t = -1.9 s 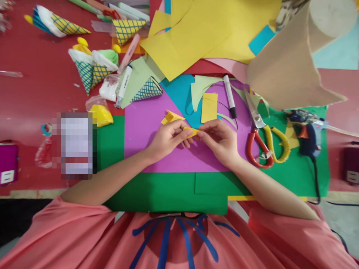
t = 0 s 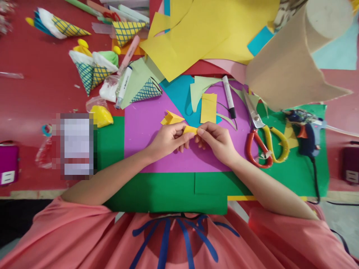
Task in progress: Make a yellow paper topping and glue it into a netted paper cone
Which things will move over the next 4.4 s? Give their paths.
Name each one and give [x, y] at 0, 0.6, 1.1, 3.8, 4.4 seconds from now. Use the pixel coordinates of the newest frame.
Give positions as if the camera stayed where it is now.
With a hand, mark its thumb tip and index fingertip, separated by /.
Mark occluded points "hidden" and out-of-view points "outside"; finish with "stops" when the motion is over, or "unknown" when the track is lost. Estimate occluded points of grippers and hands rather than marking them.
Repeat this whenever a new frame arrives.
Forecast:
folded yellow paper piece: [191, 131] [191, 136] [192, 142] hidden [181, 125]
blue hot glue gun: [309, 129] [309, 129] [309, 129] [243, 118] [224, 118]
right hand: [197, 129]/[198, 137] [188, 143]/[194, 148] [194, 138]/[195, 143] [244, 127]/[232, 121] [223, 126]/[217, 130]

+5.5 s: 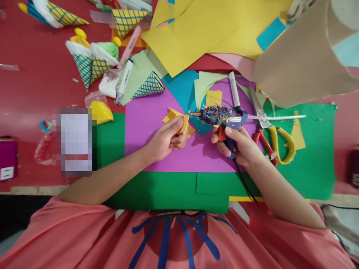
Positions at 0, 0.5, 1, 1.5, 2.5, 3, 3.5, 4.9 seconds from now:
blue hot glue gun: [227, 120] [226, 123] [236, 121] [237, 123] [234, 124] [233, 125] [231, 126] [227, 130]
left hand: [188, 119]/[180, 133] [185, 115]/[177, 131] [183, 120]/[174, 133] [184, 125]/[174, 138] [184, 125]/[173, 138] [183, 123]/[173, 137] [183, 121]/[171, 136] [177, 118]/[169, 132]
right hand: [224, 127]/[216, 133] [223, 133]/[218, 138] [231, 131]/[224, 134] [227, 131]/[227, 140] [223, 131]/[226, 142] [223, 133]/[227, 144] [221, 135]/[226, 146] [217, 139]/[225, 150]

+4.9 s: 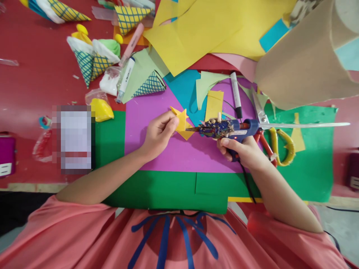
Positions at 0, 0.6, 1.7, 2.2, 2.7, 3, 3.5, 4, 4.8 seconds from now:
folded yellow paper piece: [181, 122] [183, 124] [165, 110] [158, 106] [178, 116] [185, 123] [187, 126] [188, 128] [191, 132]
folded yellow paper piece: [175, 111] [175, 111] [175, 111] [172, 117] [214, 115] [206, 123] [201, 135] stops
blue hot glue gun: [229, 131] [231, 128] [321, 134] stops
left hand: [178, 117]/[170, 132] [182, 120]/[171, 134] [160, 105]/[158, 122] [153, 99]/[153, 119] [174, 113]/[170, 125] [181, 120]/[174, 131] [185, 122]/[175, 135] [186, 125]/[175, 137] [188, 130]/[175, 139]

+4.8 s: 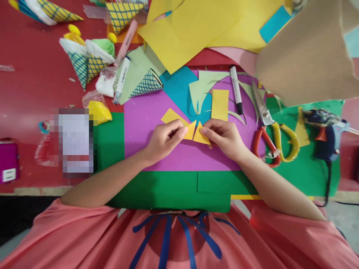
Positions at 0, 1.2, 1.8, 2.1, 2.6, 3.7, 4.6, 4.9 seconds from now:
left hand: [187, 129]/[175, 139] [188, 130]/[176, 140] [188, 131]/[176, 141] [189, 131]/[176, 141] [188, 132]/[176, 141] [188, 134]/[180, 144] [189, 129]/[181, 140] [190, 131]/[182, 140]

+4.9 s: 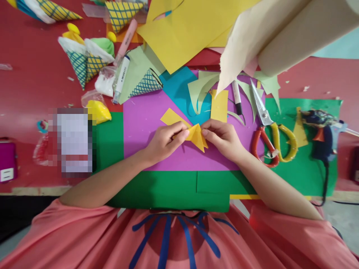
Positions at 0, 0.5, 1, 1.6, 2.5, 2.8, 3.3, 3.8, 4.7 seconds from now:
left hand: [189, 131]/[182, 140] [187, 135]/[190, 127] [189, 134]/[191, 125] [190, 135]/[192, 127] [193, 138]/[191, 134] [192, 136]/[191, 137] [192, 137]/[191, 140] [191, 137]/[191, 140] [186, 137]/[186, 133]
right hand: [201, 130]/[200, 136] [208, 129]/[208, 134] [207, 129]/[207, 135] [207, 131]/[206, 138] [199, 139]/[195, 138] [199, 141]/[195, 138] [197, 142]/[194, 140] [197, 142]/[193, 140] [207, 130]/[202, 125]

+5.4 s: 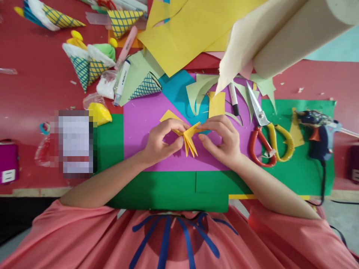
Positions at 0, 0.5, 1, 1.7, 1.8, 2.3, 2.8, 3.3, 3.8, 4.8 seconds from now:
left hand: [185, 137]/[185, 133] [187, 140]/[188, 136] [191, 139]/[191, 137] [190, 140]/[191, 140] [190, 140]/[191, 141] [191, 140]/[190, 141] [190, 141]/[191, 142] [189, 136]/[188, 137] [188, 135]/[189, 136] [186, 134]/[185, 136]
right hand: [199, 135]/[198, 131] [188, 151]/[194, 135] [194, 140]/[195, 139] [195, 142]/[194, 142] [195, 142]/[193, 142] [194, 142]/[194, 142] [195, 144]/[192, 143] [194, 140]/[191, 139] [194, 139]/[189, 138] [193, 135]/[191, 138]

